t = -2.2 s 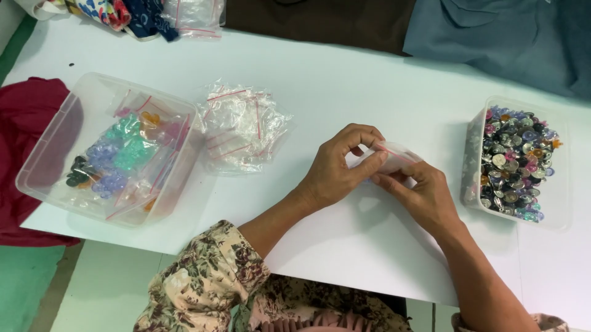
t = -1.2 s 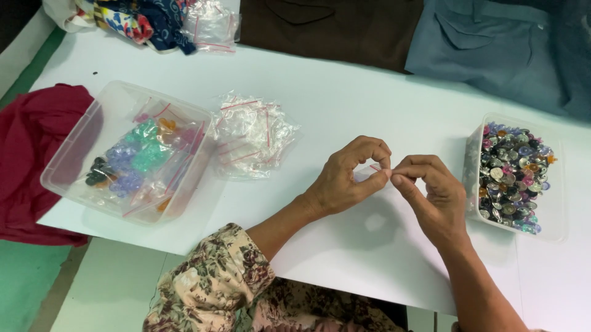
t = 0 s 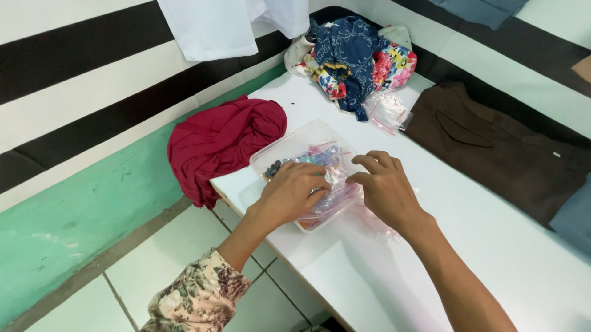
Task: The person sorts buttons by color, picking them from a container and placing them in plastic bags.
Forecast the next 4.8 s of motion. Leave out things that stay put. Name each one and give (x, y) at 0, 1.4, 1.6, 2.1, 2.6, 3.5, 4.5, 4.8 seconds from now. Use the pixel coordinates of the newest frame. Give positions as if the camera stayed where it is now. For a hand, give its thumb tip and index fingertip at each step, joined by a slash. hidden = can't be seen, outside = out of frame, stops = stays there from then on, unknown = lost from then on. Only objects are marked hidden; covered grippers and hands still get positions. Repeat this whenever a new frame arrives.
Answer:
left hand: (324, 192)/(326, 191) outside outside outside outside outside outside (541, 324)/(556, 311)
right hand: (366, 179)/(353, 183) outside outside outside outside outside outside outside

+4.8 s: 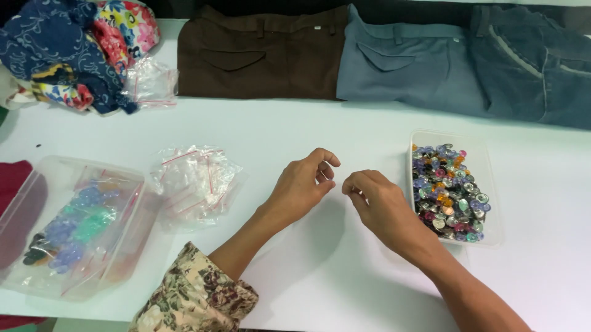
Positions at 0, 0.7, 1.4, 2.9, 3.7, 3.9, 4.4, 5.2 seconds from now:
translucent purple button: hidden hidden (401, 174) (320, 203) stops
translucent purple button: hidden hidden hidden hidden hidden (391, 189) (321, 225) hidden
translucent purple button: hidden hidden hidden hidden hidden (417, 190) (332, 222) hidden
left hand: (330, 185)/(334, 167) (398, 175)/(408, 171) (404, 179)/(409, 169) (413, 186)/(410, 187) (420, 175)/(415, 178) (388, 189)/(385, 184) (315, 227)/(314, 219) (413, 179)/(416, 184)
right hand: (355, 196)/(349, 192) (443, 180)/(433, 175) (441, 179)/(433, 168) (437, 205)/(422, 195) (450, 188)/(445, 180) (420, 198)/(421, 187) (336, 226)/(335, 219) (470, 186)/(441, 185)

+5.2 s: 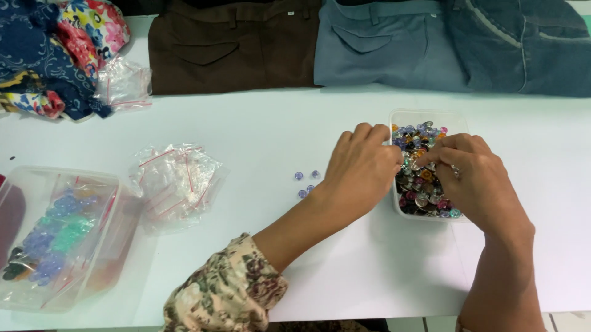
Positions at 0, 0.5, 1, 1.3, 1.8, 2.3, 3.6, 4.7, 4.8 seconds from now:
translucent purple button: hidden hidden hidden (350, 185) (303, 231) hidden hidden (298, 226) (298, 226)
translucent purple button: hidden hidden hidden (369, 181) (312, 230) hidden hidden (305, 226) (305, 226)
left hand: (391, 161)/(394, 166) (399, 169)/(403, 162) (400, 151)/(398, 154) (348, 187)/(346, 182) (295, 236)/(293, 228) (312, 211)/(310, 204) (385, 129)/(394, 128) (246, 244)/(247, 231) (208, 229)/(207, 218)
right hand: (447, 164)/(420, 165) (432, 162)/(425, 154) (431, 155)/(428, 148) (367, 187)/(372, 175) (311, 234)/(310, 225) (344, 203)/(339, 196) (426, 127)/(426, 119) (275, 244)/(270, 231) (251, 239)/(246, 229)

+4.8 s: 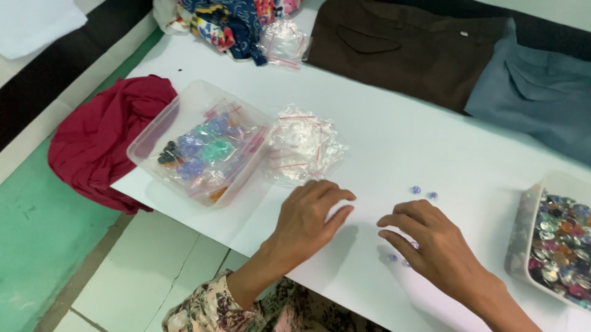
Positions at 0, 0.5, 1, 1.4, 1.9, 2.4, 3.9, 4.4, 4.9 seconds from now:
clear zip bag with red seal: hidden hidden (304, 173) (355, 169) (466, 154) (443, 197) (418, 175) (422, 179) (426, 179)
left hand: (349, 207)/(351, 197) (295, 179)/(295, 165) (297, 172)/(296, 192) (362, 167)/(375, 175) (476, 161)/(457, 161) (440, 197)/(434, 191) (424, 203)/(431, 166) (428, 207)/(436, 169) (436, 206)/(442, 173)
right hand: (384, 235)/(380, 223) (312, 169)/(307, 153) (321, 166)/(323, 163) (360, 215)/(361, 212) (508, 188)/(509, 174) (438, 209)/(449, 202) (449, 198)/(452, 185) (446, 189)/(446, 178) (472, 193)/(477, 179)

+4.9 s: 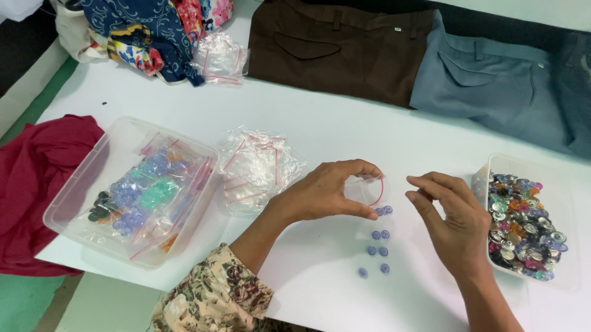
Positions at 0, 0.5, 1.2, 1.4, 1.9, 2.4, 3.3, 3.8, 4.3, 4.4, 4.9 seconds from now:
clear zip bag with red seal: (365, 190) (365, 191) (368, 195) (364, 189) (363, 190) (370, 201) (365, 194) (366, 198) (364, 194) (363, 195) (369, 210)
translucent purple button: (376, 235) (376, 235) (376, 235) (376, 235) (371, 228) (387, 207) hidden hidden hidden hidden hidden
translucent purple button: (385, 234) (385, 234) (385, 234) (385, 234) (390, 221) (396, 206) hidden hidden hidden hidden hidden
translucent purple button: (383, 251) (383, 251) (383, 251) (383, 251) (383, 251) (383, 251) (379, 239) hidden hidden hidden hidden
translucent purple button: (362, 272) (362, 272) (362, 272) (362, 272) (362, 272) (362, 272) (362, 272) (362, 272) (361, 263) (347, 266) hidden
translucent purple button: (384, 268) (384, 268) (384, 268) (384, 268) (384, 268) (384, 268) (384, 268) (384, 268) (370, 263) (374, 259) (399, 234)
left hand: (377, 219)/(380, 179) (378, 225)/(380, 178) (380, 223)/(383, 186) (376, 216)/(380, 180) (374, 215)/(378, 181) (378, 229)/(385, 191) (373, 220)/(381, 184) (374, 225)/(382, 188) (372, 221)/(381, 186) (370, 222)/(380, 185) (369, 238)/(389, 204)
right hand: (411, 195)/(413, 180) (382, 214)/(379, 204) (397, 206)/(399, 194) (397, 215)/(391, 207) (375, 232)/(366, 225) (392, 214)/(390, 198) (375, 244)/(364, 240) (389, 215)/(389, 197) (367, 273)/(356, 253) (350, 271)/(343, 263) (396, 238)/(385, 226)

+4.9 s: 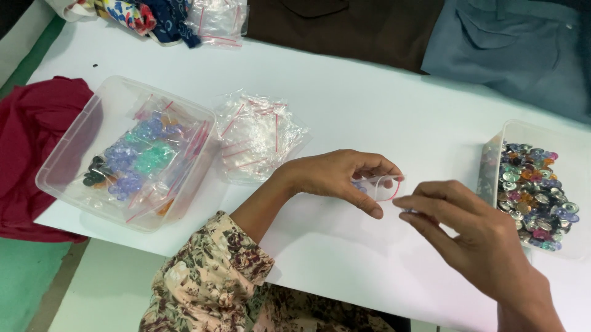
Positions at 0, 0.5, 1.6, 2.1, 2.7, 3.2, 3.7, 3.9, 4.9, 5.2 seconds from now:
clear zip bag with red seal: (379, 187) (381, 174) (419, 165) (420, 163) (420, 170) (412, 171) (411, 166) (412, 163) stops
left hand: (378, 217)/(400, 180) (388, 178)/(407, 163) (397, 194)/(399, 177) (399, 180)/(401, 176) (397, 198)/(388, 191) (399, 177)/(391, 180) (398, 178)/(391, 179) (397, 173)/(392, 176) (404, 181)/(399, 177) (400, 182)/(394, 178)
right hand: (407, 217)/(397, 204) (435, 168)/(435, 147) (425, 173)/(423, 166) (420, 176)/(422, 172) (408, 177)/(410, 171) (413, 169)/(409, 178) (405, 178)/(406, 188) (409, 174)/(407, 184) (406, 177)/(405, 180) (401, 177)/(402, 178)

